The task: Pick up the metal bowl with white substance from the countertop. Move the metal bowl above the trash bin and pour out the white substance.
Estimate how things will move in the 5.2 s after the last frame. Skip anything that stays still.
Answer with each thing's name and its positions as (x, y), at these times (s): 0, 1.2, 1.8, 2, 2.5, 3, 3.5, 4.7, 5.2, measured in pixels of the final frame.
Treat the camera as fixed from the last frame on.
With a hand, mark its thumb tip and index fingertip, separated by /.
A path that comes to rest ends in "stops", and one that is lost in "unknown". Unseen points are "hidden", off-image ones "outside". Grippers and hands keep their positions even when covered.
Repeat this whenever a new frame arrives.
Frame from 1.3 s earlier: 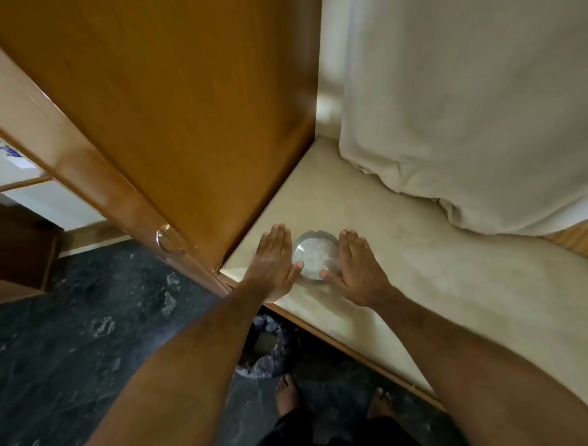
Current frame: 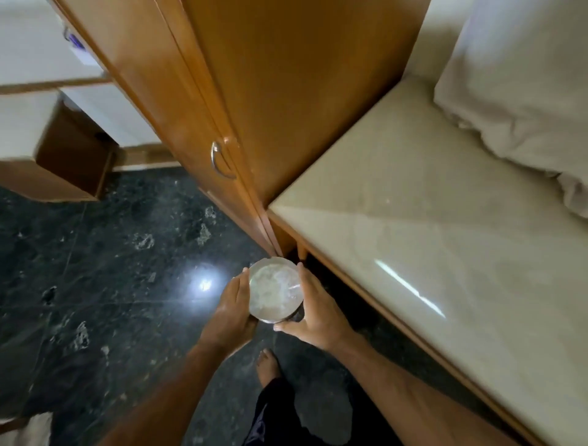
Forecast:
round metal bowl: (275, 290) (286, 287) (284, 288) (283, 287) (280, 290) (281, 294) (284, 289) (290, 291) (286, 293)
left hand: (263, 316)/(250, 270) (276, 281)/(276, 285) (269, 277)/(273, 283) (269, 278)/(274, 284) (267, 276)/(272, 284) (271, 282)/(279, 286) stops
right hand: (272, 333)/(298, 263) (291, 283)/(298, 284) (289, 286)/(298, 276) (272, 295)/(279, 272) (271, 314)/(279, 279) (267, 324)/(276, 284) (277, 316)/(287, 285) (272, 319)/(279, 287) (284, 298)/(299, 275)

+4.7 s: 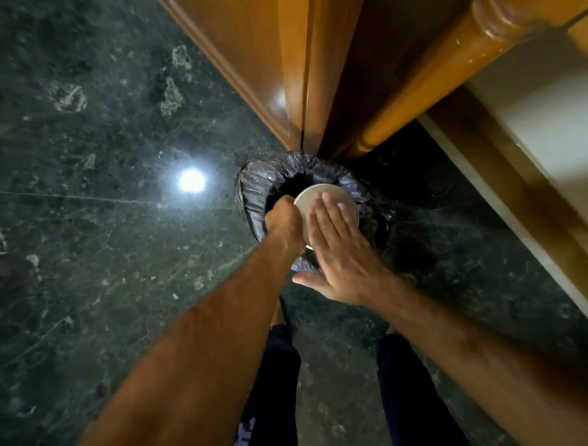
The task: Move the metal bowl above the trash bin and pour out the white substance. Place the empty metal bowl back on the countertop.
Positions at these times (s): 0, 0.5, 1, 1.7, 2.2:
left hand: (295, 202)/(305, 208) (289, 197)/(299, 207) (299, 211)/(293, 178) unknown
right hand: (294, 273)/(312, 209) (321, 232)/(355, 188) (357, 220)/(344, 205) unknown

